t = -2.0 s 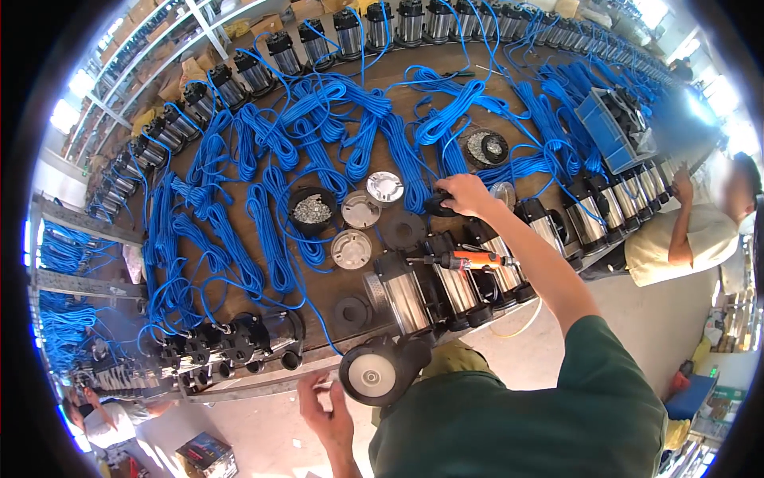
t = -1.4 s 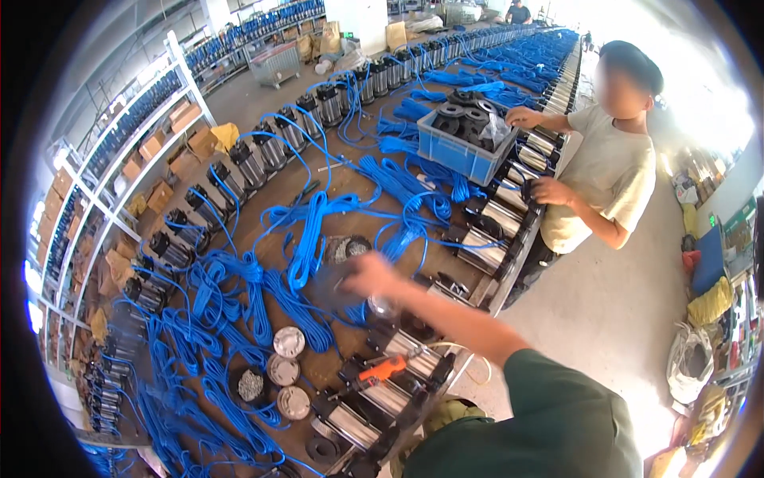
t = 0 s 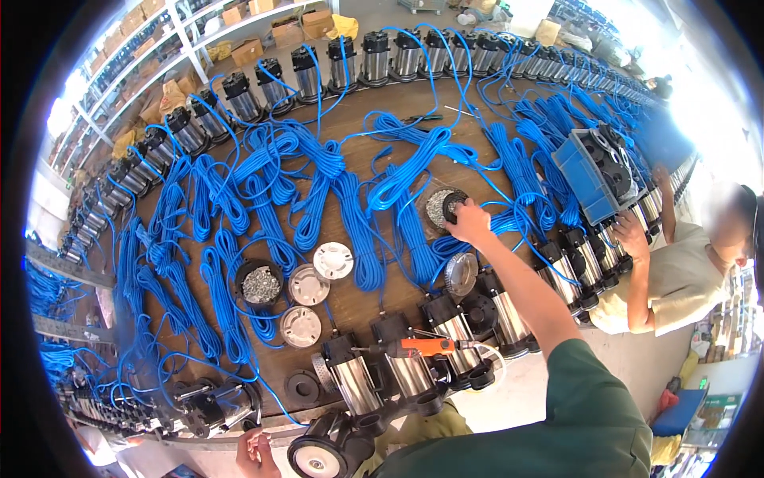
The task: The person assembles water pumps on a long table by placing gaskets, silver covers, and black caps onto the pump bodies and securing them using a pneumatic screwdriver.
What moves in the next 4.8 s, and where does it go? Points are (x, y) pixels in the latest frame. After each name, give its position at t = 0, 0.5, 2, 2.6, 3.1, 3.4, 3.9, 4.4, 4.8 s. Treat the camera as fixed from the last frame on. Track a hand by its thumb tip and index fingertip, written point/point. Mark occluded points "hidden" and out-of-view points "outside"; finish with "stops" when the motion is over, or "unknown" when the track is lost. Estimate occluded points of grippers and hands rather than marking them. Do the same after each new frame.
black bowl of screws: (259, 284) (259, 284) (257, 284) (265, 294) (452, 199) (442, 205) (450, 214) stops
round metal dish of screws: (443, 209) (443, 209) (446, 209) (468, 197) (519, 218) (539, 222) (572, 227) (572, 246) (570, 245)
small black ring gasket: (455, 207) (479, 200) hidden hidden hidden hidden hidden hidden hidden
coiled blue power cable: (454, 245) (454, 245) (454, 245) (454, 245) (454, 245) (454, 245) (454, 245) (497, 226) (500, 216)
left hand: (260, 437)/(260, 432) (261, 418)/(258, 409) (249, 298)/(247, 305) (251, 312)/(253, 305) (438, 207)/(436, 209) (429, 214)/(425, 215) (472, 241)/(474, 218) (492, 242)/(502, 215) (494, 233)/(507, 203)
right hand: (451, 222)/(459, 215) (477, 195)/(477, 200) (455, 221)/(467, 200) (487, 192)/(490, 192) (537, 217)/(538, 218) (555, 227)/(554, 228) (586, 238)/(584, 236) (584, 258)/(581, 256) (581, 258)/(579, 257)

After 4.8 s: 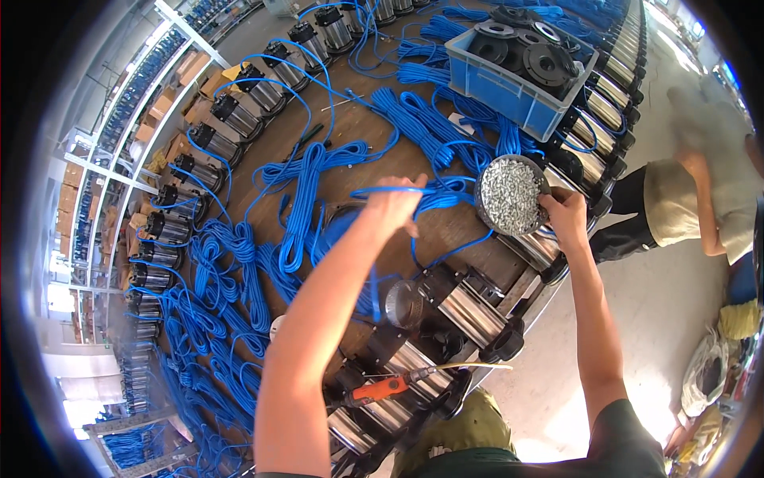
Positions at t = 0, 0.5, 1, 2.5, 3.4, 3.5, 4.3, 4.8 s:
round metal dish of screws: (511, 195) (450, 218) (444, 227) (463, 195) (428, 235) stops
coiled blue power cable: (424, 195) (375, 153) stops
left hand: (415, 226)/(412, 184) (375, 221)/(333, 197) (392, 248)/(368, 220) (339, 441)/(313, 426) outside outside outside outside
right hand: (543, 197)/(541, 194) (483, 207)/(484, 204) (465, 220)/(472, 217) (454, 184)/(459, 179) (362, 385)/(361, 376) (361, 396)/(361, 386) (399, 383)/(400, 373) (420, 335)/(420, 323)

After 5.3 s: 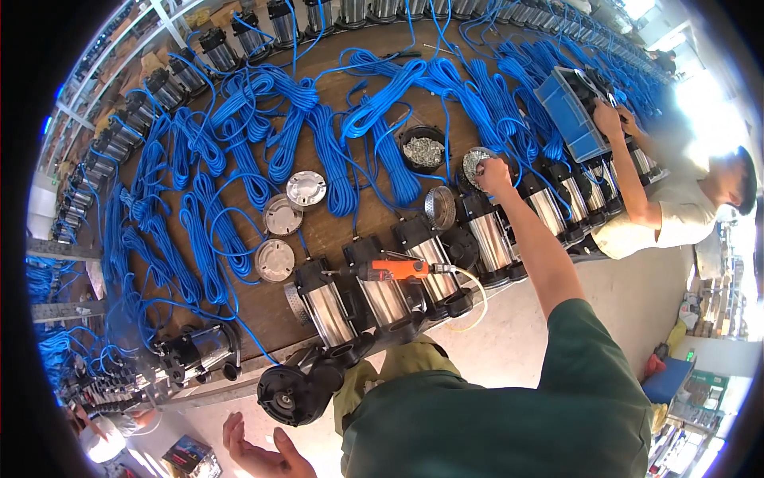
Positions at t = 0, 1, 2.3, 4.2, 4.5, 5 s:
orange pneumatic screwdriver: (400, 269) (400, 269) (436, 285) (296, 384) (281, 385) (290, 422)
handful of small screws: hidden (493, 157) (302, 421) (270, 364) (270, 384) (271, 406)
left hand: (278, 427)/(242, 422) (429, 257)/(445, 259) (281, 405)/(296, 398) (254, 358)/(272, 355) (286, 400)/(275, 382) (260, 395)/(264, 386)
right hand: (477, 178)/(480, 170) (489, 162)/(490, 161) (440, 264)/(425, 267) (267, 381)/(253, 364) (256, 383)/(247, 375) (259, 408)/(239, 382)

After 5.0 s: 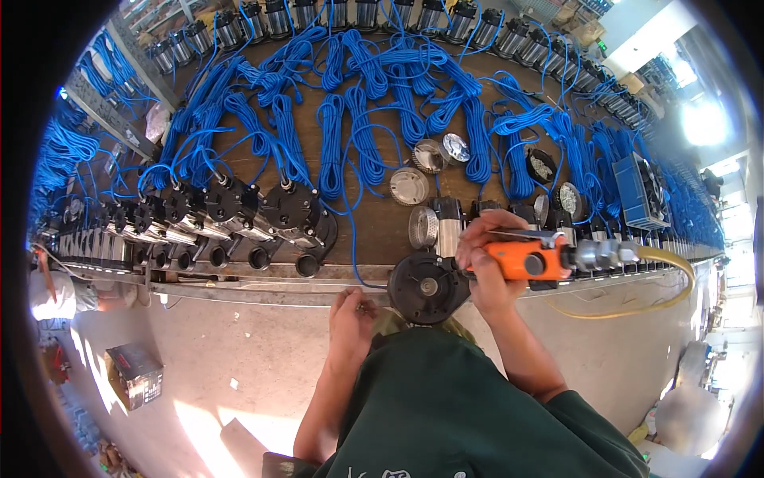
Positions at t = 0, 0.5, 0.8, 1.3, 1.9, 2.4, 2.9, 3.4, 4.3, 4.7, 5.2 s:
orange pneumatic screwdriver: (525, 259) (534, 296) (529, 302) (496, 320) (465, 332) (499, 325) (543, 287) (548, 288) (485, 240) (468, 236) (550, 251)
handful of small screws: (363, 308) (393, 306) (404, 309) (403, 326) (387, 308) (373, 292) (407, 295) (410, 291) (418, 253) (414, 260) (407, 270)
left hand: (360, 291)/(366, 285) (378, 298)/(389, 300) (395, 302)/(403, 304) (425, 323)/(425, 304) (400, 317)/(397, 300) (360, 296)/(372, 285) (388, 284)/(401, 279) (398, 281)/(411, 279) (415, 255)/(420, 262) (375, 248)/(390, 246) (394, 267)/(403, 258)
right hand: (474, 252)/(484, 214) (482, 298)/(491, 251) (488, 303)/(500, 262) (457, 313)/(467, 287) (435, 325)/(440, 304) (456, 321)/(461, 295) (492, 290)/(503, 250) (492, 292)/(506, 256) (440, 244)/(448, 217) (425, 247)/(430, 219) (492, 254)/(507, 208)

